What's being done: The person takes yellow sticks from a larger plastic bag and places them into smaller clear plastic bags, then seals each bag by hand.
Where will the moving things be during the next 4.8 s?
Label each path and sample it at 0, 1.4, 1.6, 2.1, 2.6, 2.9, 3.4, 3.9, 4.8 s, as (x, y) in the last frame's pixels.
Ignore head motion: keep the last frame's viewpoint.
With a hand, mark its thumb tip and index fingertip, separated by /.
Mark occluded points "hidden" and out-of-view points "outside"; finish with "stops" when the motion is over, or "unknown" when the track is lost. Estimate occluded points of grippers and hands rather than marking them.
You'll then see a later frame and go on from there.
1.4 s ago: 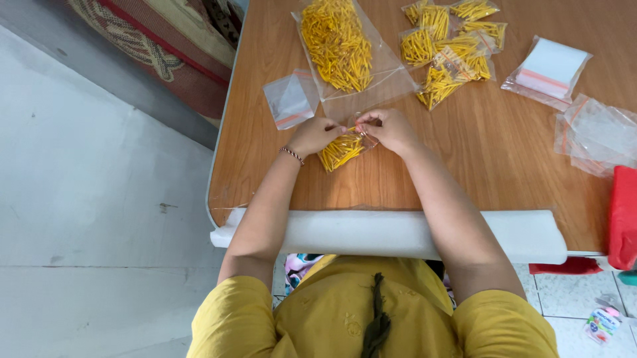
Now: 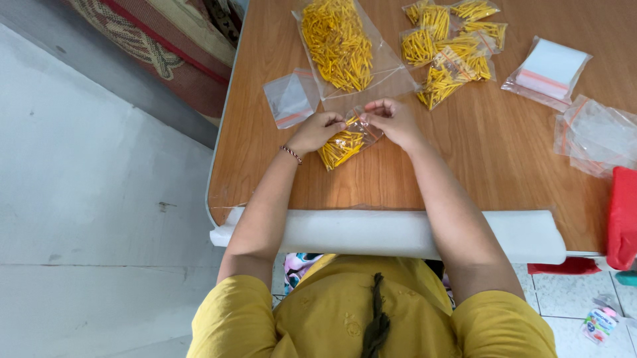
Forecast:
left hand: (345, 128)/(346, 126) (344, 128)/(346, 125) (344, 127)/(345, 124) (340, 116)/(339, 113) (341, 114)/(337, 103) (335, 104)/(334, 102) (356, 113)/(355, 111) (345, 112)/(346, 124) (350, 122)/(352, 127)
right hand: (362, 118)/(365, 107) (365, 124)/(355, 118) (371, 122)/(360, 117) (387, 108)/(372, 99) (386, 106)/(366, 88) (384, 109)/(366, 88) (386, 104)/(382, 67) (382, 107)/(377, 70) (378, 111)/(378, 91)

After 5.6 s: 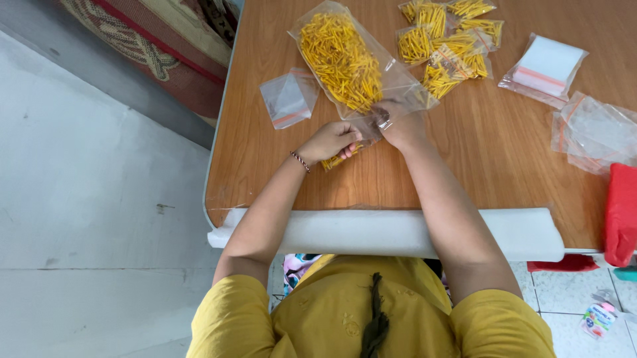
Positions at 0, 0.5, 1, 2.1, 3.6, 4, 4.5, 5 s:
large clear bag of yellow sticks: (348, 66) (349, 67) (349, 67) (349, 68) (337, 54) stops
pinch of yellow sticks: hidden hidden hidden hidden (374, 101) (370, 110) (373, 103) (370, 121)
left hand: (358, 135)/(360, 138) (359, 140)/(360, 143) (360, 141)/(362, 144) (360, 139)/(361, 142) (349, 126)/(353, 114) (358, 139)/(361, 113) (359, 136)/(363, 125) (354, 130)/(357, 126)

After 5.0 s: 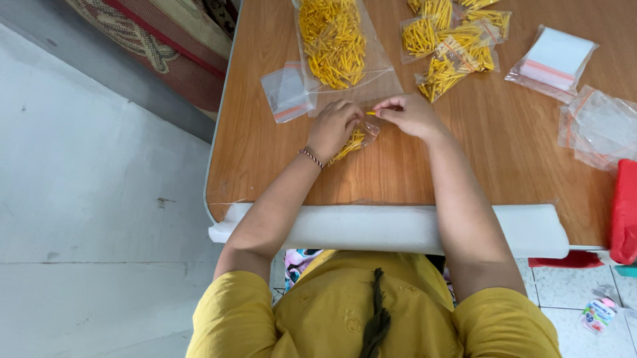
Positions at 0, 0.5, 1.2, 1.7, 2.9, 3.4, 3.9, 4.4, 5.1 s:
pinch of yellow sticks: (372, 113) (369, 126) (364, 136) (364, 139) hidden hidden hidden hidden hidden
left hand: (355, 123)/(359, 119) (358, 120)/(362, 118) (353, 109)/(356, 104) (346, 130)/(344, 119) (348, 142)/(346, 118) (350, 137)/(350, 110) (332, 112)/(327, 94) (330, 97)/(330, 97) (344, 95)/(341, 94)
right hand: (375, 115)/(374, 110) (371, 122)/(368, 120) (369, 128)/(368, 126) (370, 132)/(367, 130) (362, 120)/(360, 112) (361, 129)/(360, 117) (374, 103)/(365, 92) (368, 102)/(358, 81) (366, 100)/(367, 98)

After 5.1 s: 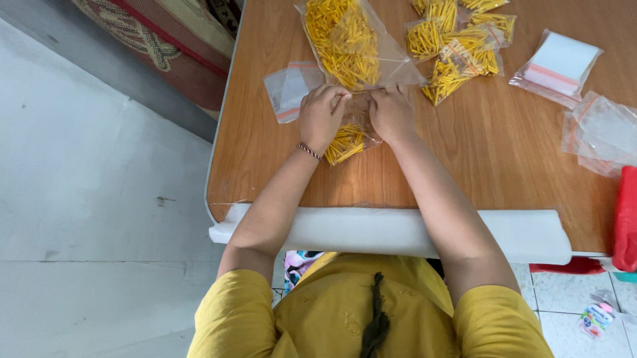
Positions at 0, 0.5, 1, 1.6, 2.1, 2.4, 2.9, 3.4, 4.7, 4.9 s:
left hand: (348, 97)/(346, 96) (350, 97)/(348, 97) (349, 96)/(348, 95) (347, 96)/(346, 95) (344, 97)/(342, 96) (345, 98)/(343, 98) (346, 99)/(344, 99) (346, 100)/(344, 100) (360, 123)/(366, 120) (360, 122)/(365, 120)
right hand: (369, 102)/(371, 100) (373, 83)/(372, 90) (382, 74)/(381, 76) (382, 86)/(380, 86) (371, 89)/(374, 90) (369, 88)/(372, 90) (347, 88)/(351, 94) (346, 86)/(348, 93) (388, 124)/(387, 121) (381, 127)/(380, 123)

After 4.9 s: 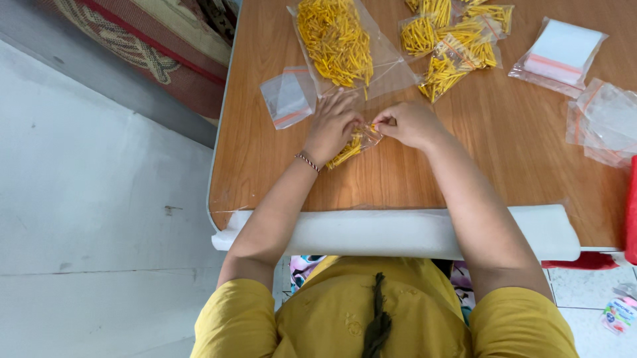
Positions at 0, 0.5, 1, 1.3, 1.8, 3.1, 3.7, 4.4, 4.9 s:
pinch of yellow sticks: (373, 128) (371, 137) (366, 141) (366, 137) hidden hidden hidden hidden hidden
left hand: (356, 125)/(361, 122) (362, 125)/(367, 124) (336, 107)/(342, 102) (338, 118)/(340, 115) (342, 124)/(347, 117) (355, 121)/(359, 119) (341, 114)/(338, 105) (333, 100)/(333, 98) (339, 98)/(339, 97)
right hand: (378, 128)/(377, 125) (376, 133)/(375, 134) (372, 138)/(371, 134) (374, 126)/(372, 122) (361, 123)/(360, 120) (360, 125)/(361, 126) (367, 113)/(366, 105) (373, 110)/(358, 81) (358, 100)/(353, 100)

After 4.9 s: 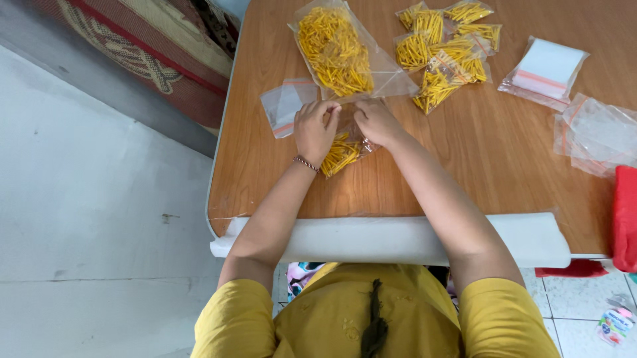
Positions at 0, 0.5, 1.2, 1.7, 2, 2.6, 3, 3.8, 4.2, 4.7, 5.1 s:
small zip bag of yellow sticks: (344, 151) (344, 151) (344, 151) (344, 151) (344, 151) (344, 151) (359, 152) (362, 150) (360, 152) (356, 153) (342, 153)
pinch of yellow sticks: hidden hidden hidden hidden hidden (365, 121) (385, 116) (379, 115) (377, 128) (372, 133) hidden
left hand: (338, 109)/(337, 107) (338, 110)/(337, 109) (339, 111)/(339, 110) (338, 111)/(338, 110) (339, 113)/(338, 112) (343, 120)/(343, 117) (360, 143)/(374, 128) (367, 145)/(365, 141) (366, 145)/(363, 142) (367, 141)/(366, 139) (335, 115)/(347, 104)
right hand: (356, 111)/(351, 111) (351, 95)/(350, 97) (350, 94)/(347, 107) (353, 91)/(354, 96) (358, 99)/(362, 94) (369, 124)/(372, 122) (392, 121)/(393, 117) (375, 118)/(378, 112) (377, 133)/(380, 127) (368, 139)/(372, 132) (363, 134)/(361, 129)

